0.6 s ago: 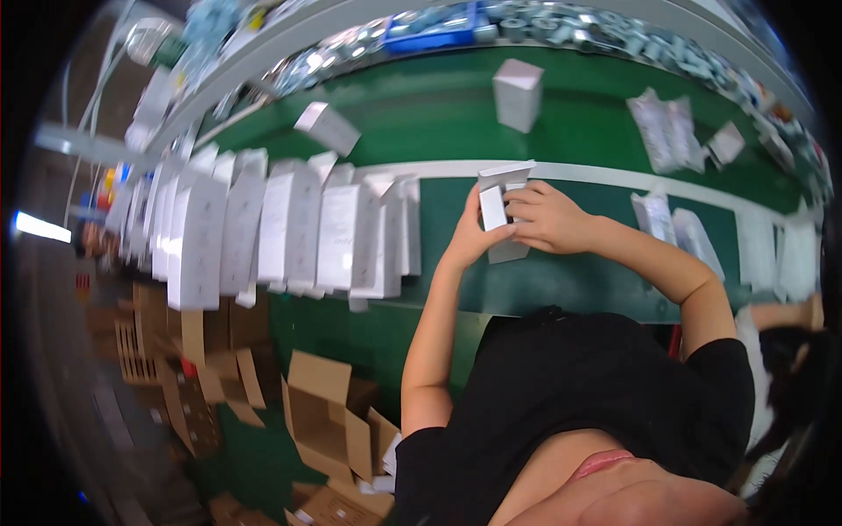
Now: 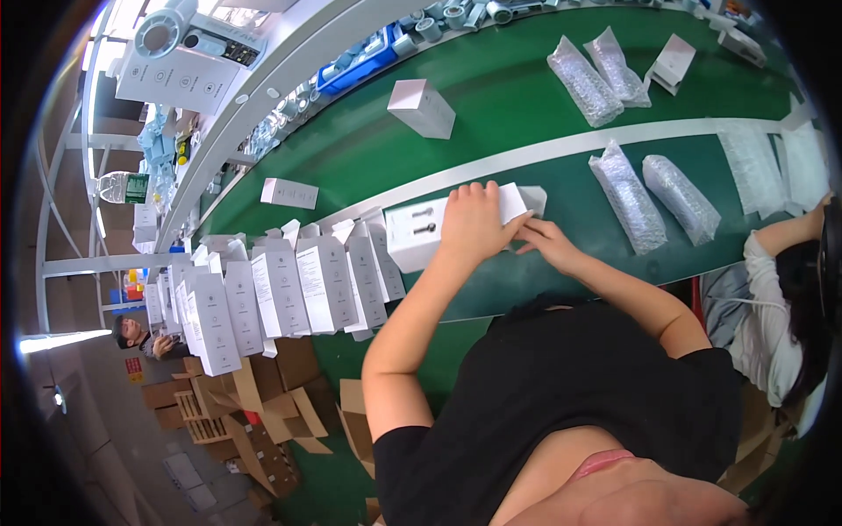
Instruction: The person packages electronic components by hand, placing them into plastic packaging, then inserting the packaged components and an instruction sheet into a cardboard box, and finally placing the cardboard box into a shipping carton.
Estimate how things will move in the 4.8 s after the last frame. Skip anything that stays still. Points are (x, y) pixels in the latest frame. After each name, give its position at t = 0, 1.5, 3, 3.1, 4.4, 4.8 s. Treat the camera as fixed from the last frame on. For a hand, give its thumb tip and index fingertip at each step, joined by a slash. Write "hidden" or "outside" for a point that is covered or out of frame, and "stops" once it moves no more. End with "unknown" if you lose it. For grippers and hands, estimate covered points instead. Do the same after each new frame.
white product box: (454, 225) (442, 225) (403, 247) (405, 248) (406, 255) (412, 255)
bubble-wrapped device: (583, 83) (441, 168) (438, 243) (439, 244) hidden hidden
left hand: (519, 214)/(490, 192) (440, 200)/(434, 186) (474, 240)/(438, 220) (475, 240)/(437, 219) (473, 239)/(425, 223) (487, 241)/(437, 213)
right hand: (518, 234)/(507, 226) (505, 157)/(479, 130) (474, 235)/(457, 217) (473, 243)/(457, 224) (469, 245)/(443, 227) (458, 248)/(432, 226)

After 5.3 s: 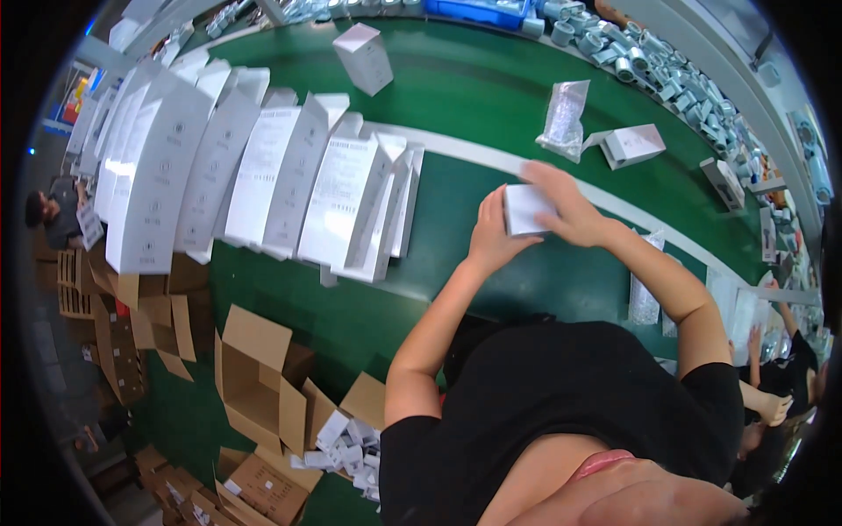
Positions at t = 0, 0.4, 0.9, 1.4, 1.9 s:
white product box: (528, 210) (458, 65) stops
bubble-wrapped device: (564, 120) (550, 116) (551, 236) (560, 251) (560, 251)
white product box: (631, 145) (631, 145) (631, 145) (600, 123) (605, 186)
left hand: (533, 239)/(502, 186) (467, 93)/(417, 80) (470, 132)/(435, 115) (522, 213)/(508, 182) (581, 194)/(565, 145)
right hand: (536, 215)/(527, 176) (531, 124)/(569, 109) (561, 263)/(560, 214) (593, 140)/(577, 101) (584, 231)/(612, 177)

